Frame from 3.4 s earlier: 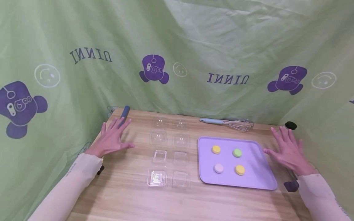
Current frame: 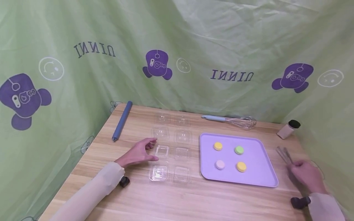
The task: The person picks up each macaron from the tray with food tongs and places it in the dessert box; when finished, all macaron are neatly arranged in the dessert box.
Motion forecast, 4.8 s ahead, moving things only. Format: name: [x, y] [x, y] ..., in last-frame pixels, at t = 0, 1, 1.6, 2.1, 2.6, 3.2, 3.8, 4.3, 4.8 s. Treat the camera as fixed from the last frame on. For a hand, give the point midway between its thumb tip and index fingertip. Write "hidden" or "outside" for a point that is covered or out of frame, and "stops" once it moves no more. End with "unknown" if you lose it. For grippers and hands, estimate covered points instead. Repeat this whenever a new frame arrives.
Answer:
metal food tongs: [288, 160] [291, 141] [264, 136] [239, 141] [233, 146] [231, 146] [236, 138] [239, 121] [222, 111]
yellow macaron: [218, 146] [218, 146] [218, 146] [218, 146] [218, 146] [218, 146] [222, 132] [223, 113] [207, 105]
right hand: [295, 164] [293, 144] [265, 137] [241, 142] [235, 148] [232, 150] [237, 139] [239, 122] [224, 112]

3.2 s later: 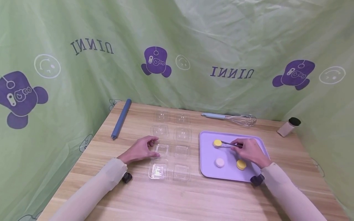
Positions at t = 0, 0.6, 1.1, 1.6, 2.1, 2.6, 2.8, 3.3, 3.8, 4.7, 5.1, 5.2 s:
metal food tongs: [231, 144] [235, 136] [238, 119] [222, 109] [200, 115] [175, 133] [172, 139] [171, 145] [170, 145] [170, 145] [171, 141] [173, 139]
yellow macaron: [217, 144] [222, 130] [223, 111] [207, 103] [184, 111] [162, 133] [159, 140] [160, 147] stops
right hand: [232, 148] [236, 137] [239, 120] [223, 110] [200, 117] [177, 135] [174, 140] [173, 147] [172, 147] [172, 146] [174, 143] [175, 141]

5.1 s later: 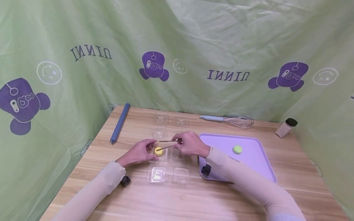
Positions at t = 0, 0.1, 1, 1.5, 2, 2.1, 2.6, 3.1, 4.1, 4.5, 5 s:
metal food tongs: [170, 144] [171, 141] [207, 120] [236, 116] [248, 128] [249, 131] [252, 143] [250, 151] [251, 150] [253, 139] [246, 126]
green macaron: [237, 149] [237, 149] [237, 149] [237, 149] [237, 149] [237, 149] [237, 149] [237, 149] [239, 145] [241, 133] [233, 118]
left hand: [157, 151] [156, 150] [175, 146] [177, 151] stops
right hand: [172, 145] [173, 143] [208, 123] [238, 119] [251, 130] [252, 133] [254, 145] [253, 155] [253, 151] [256, 141] [247, 128]

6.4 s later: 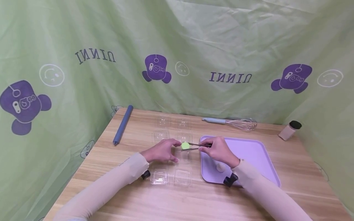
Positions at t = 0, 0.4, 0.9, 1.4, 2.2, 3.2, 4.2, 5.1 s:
metal food tongs: [197, 146] [193, 151] [192, 153] [192, 153] [203, 138] [243, 133] [241, 156] [236, 168]
green macaron: [185, 145] [182, 151] stops
left hand: [180, 154] [180, 154] [180, 154] [180, 154] [176, 144] [156, 171] [157, 175] [158, 175]
right hand: [199, 148] [195, 153] [194, 154] [194, 155] [205, 140] [244, 135] [243, 159] [238, 172]

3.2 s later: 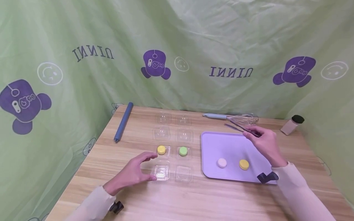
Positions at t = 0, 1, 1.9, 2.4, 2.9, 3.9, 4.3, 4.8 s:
metal food tongs: [243, 130] [241, 152] [236, 164] [236, 164] [240, 150] [201, 138] [182, 152] [173, 164]
pink macaron: [222, 163] [222, 163] [222, 161] [222, 161] [226, 145] [185, 134] [166, 152] [159, 166]
right hand: [245, 131] [244, 155] [239, 168] [239, 167] [242, 153] [202, 140] [183, 155] [174, 167]

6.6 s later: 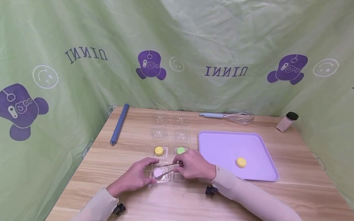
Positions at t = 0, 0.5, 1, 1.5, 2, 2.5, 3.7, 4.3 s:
metal food tongs: [169, 168] [178, 155] [200, 140] [230, 133] [250, 144] [257, 159] stops
left hand: [157, 173] [157, 171] [163, 163] [178, 169] [178, 170] stops
right hand: [173, 169] [180, 158] [201, 142] [231, 136] [252, 146] [259, 162] [258, 165] [258, 165]

